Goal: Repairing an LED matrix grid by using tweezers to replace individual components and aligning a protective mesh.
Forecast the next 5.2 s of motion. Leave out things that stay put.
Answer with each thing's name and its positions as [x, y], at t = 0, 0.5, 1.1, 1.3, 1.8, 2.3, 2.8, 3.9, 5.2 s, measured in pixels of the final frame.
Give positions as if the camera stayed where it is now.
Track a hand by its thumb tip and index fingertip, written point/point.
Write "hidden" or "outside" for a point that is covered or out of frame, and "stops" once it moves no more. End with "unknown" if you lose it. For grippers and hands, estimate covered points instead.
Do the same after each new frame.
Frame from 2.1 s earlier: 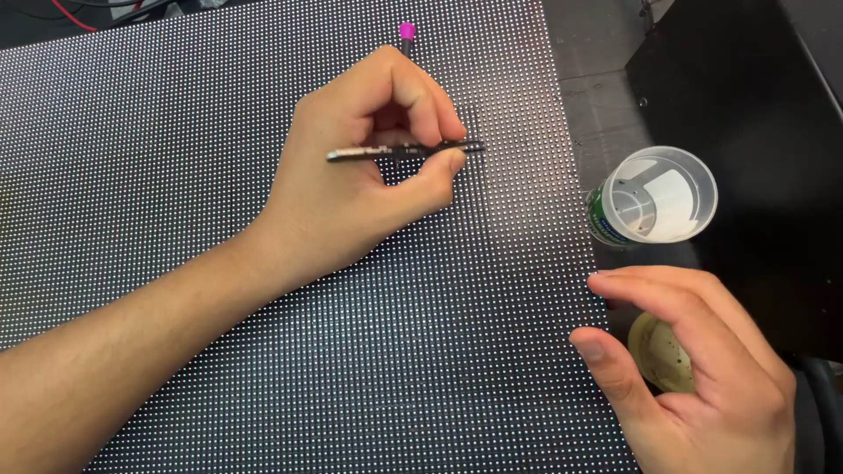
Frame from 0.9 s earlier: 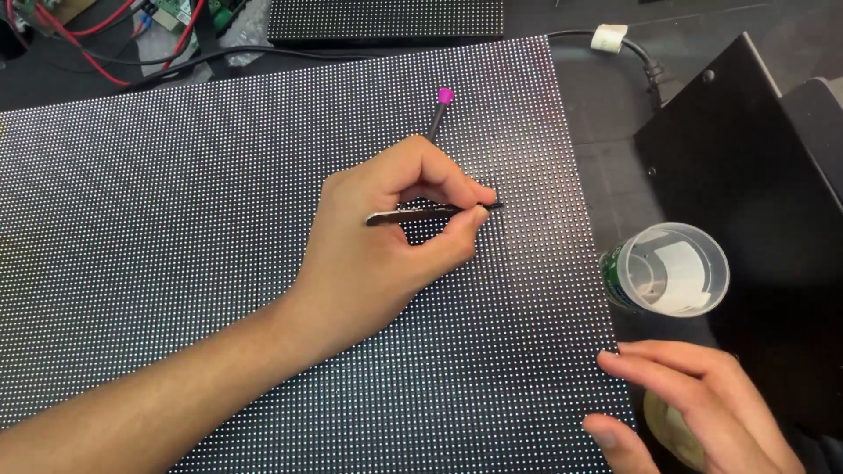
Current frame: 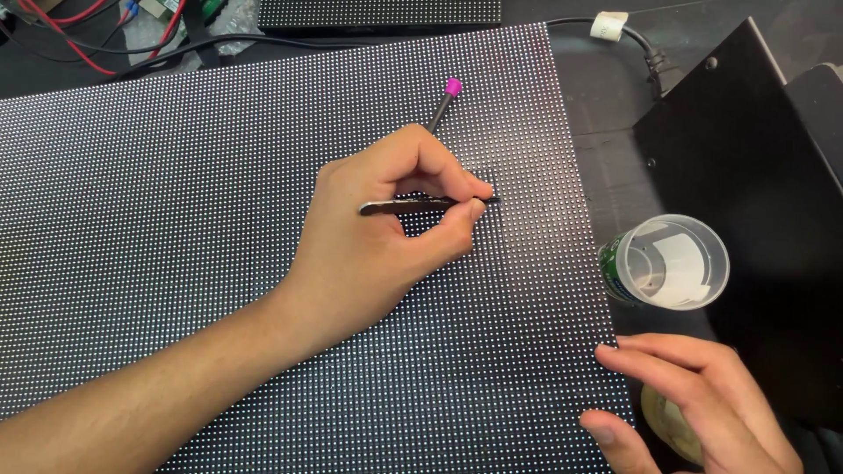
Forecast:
black curved-tip tweezers: [427, 204] [426, 210] [425, 211] [425, 211] [424, 212] [417, 211] [414, 194] [434, 216] [429, 235]
left hand: [481, 201]/[470, 204] [480, 211]/[471, 208] [480, 211]/[470, 212] [480, 211]/[470, 212] [478, 211]/[468, 212] [473, 209]/[457, 215] [478, 190]/[475, 187] [474, 214]/[480, 215] [471, 235]/[470, 239]
right hand: [582, 403]/[601, 354] [581, 397]/[598, 355] [582, 395]/[599, 354] [582, 395]/[599, 354] [585, 399]/[601, 352] [583, 391]/[594, 354] [623, 400]/[628, 360] [593, 410]/[605, 354] [586, 406]/[595, 352]

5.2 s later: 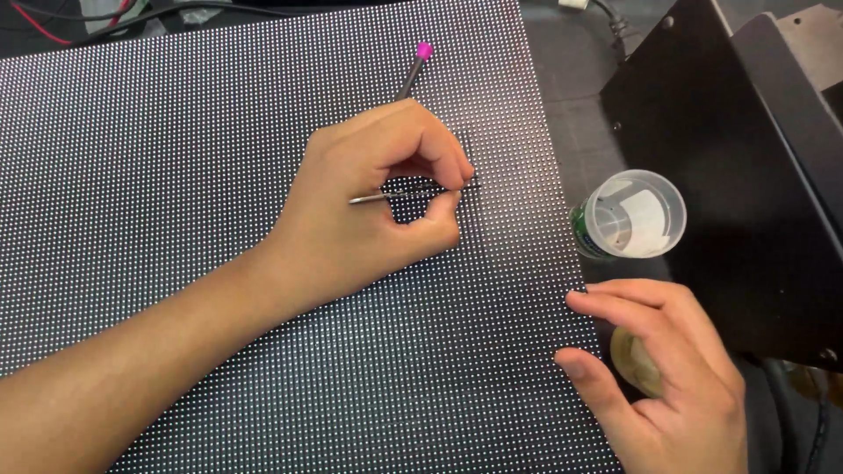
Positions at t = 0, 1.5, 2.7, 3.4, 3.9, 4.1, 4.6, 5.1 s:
black curved-tip tweezers: [411, 192] [408, 181] [407, 162] [405, 169] stops
left hand: [451, 192]/[451, 193] [451, 177]/[446, 175] [454, 165]/[450, 160] [450, 172]/[446, 166] stops

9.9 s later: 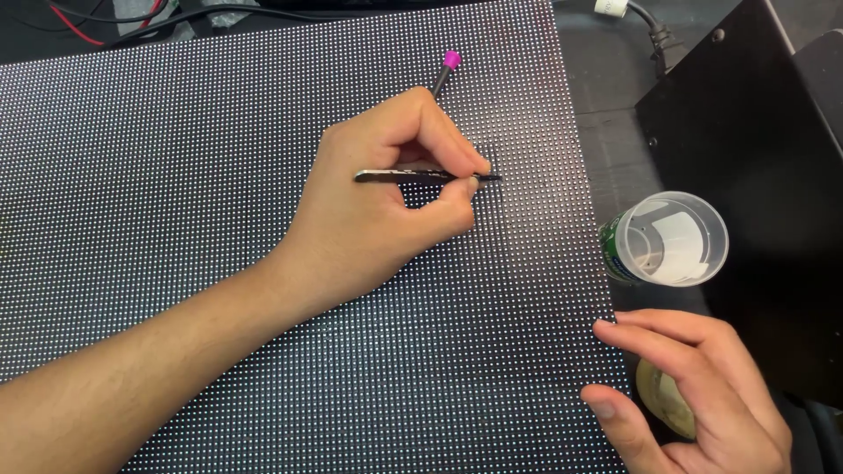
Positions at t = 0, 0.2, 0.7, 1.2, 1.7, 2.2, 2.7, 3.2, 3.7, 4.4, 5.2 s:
black curved-tip tweezers: [425, 176] [428, 181] [427, 184] [429, 186] [422, 161] [419, 126] [462, 163] [483, 165] [482, 164] [500, 230] [505, 196]
left hand: [472, 181]/[468, 176] [481, 188]/[472, 183] [476, 193]/[468, 187] [478, 196]/[470, 190] [475, 156]/[466, 147] [469, 136]/[469, 117] [498, 176]/[523, 156] [509, 177]/[494, 159] [510, 179]/[497, 157] [556, 270]/[540, 249] [547, 222]/[519, 193]
right hand: [587, 378]/[603, 330] [586, 378]/[602, 330] [586, 378]/[602, 330] [588, 379]/[604, 330] [587, 378]/[603, 330] [588, 377]/[602, 332] [588, 377]/[602, 332] [585, 380]/[599, 329] [588, 381]/[600, 329] [609, 378]/[645, 306] [692, 381]/[685, 383]

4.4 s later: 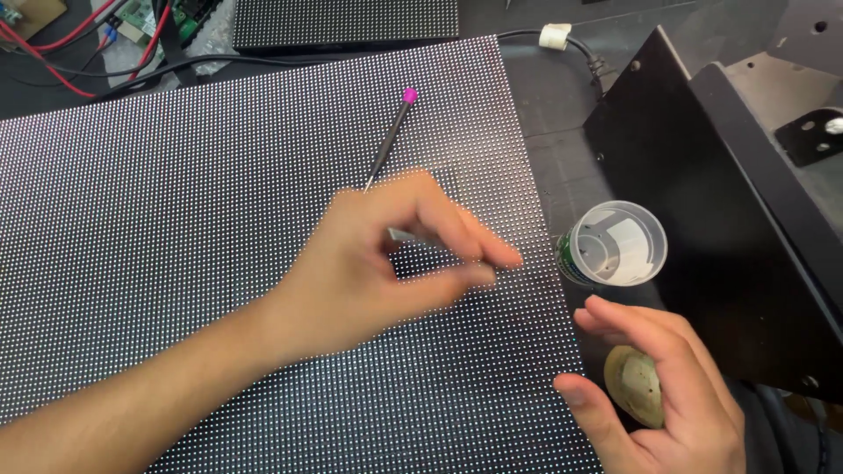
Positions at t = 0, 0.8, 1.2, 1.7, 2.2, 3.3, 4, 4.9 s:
black curved-tip tweezers: [441, 246] [451, 215] [437, 211] [427, 202] [425, 195] [418, 179] [450, 176] [399, 199]
left hand: [492, 278]/[475, 260] [480, 237]/[451, 214] [457, 204]/[421, 210] [450, 198]/[454, 186] [449, 195]/[459, 173] [431, 181]/[452, 171] [438, 184]/[444, 157] [413, 174]/[418, 184]
right hand: [557, 373]/[587, 307] [627, 370]/[623, 373] [649, 348]/[644, 380] [644, 327]/[668, 311] [596, 328]/[623, 317] [587, 351]/[598, 310] [577, 363]/[612, 307] [572, 376]/[583, 336]

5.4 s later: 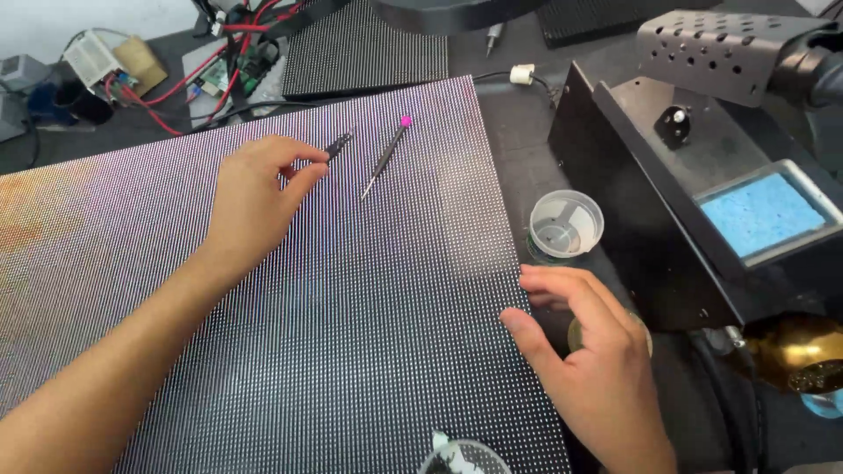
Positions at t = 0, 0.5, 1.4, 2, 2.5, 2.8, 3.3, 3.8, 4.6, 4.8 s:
small screwdriver with magenta cap: [386, 155] [395, 145] [481, 151] [494, 159] [502, 155] [501, 155] [508, 167] [508, 164] stops
left hand: [327, 169]/[325, 161] [418, 164]/[401, 156] [490, 177]/[478, 93] [497, 186]/[512, 115] [512, 172]/[524, 118] [512, 169]/[534, 111] [523, 182]/[548, 117] [512, 168]/[546, 115] [522, 183]/[539, 115] [522, 184]/[539, 111]

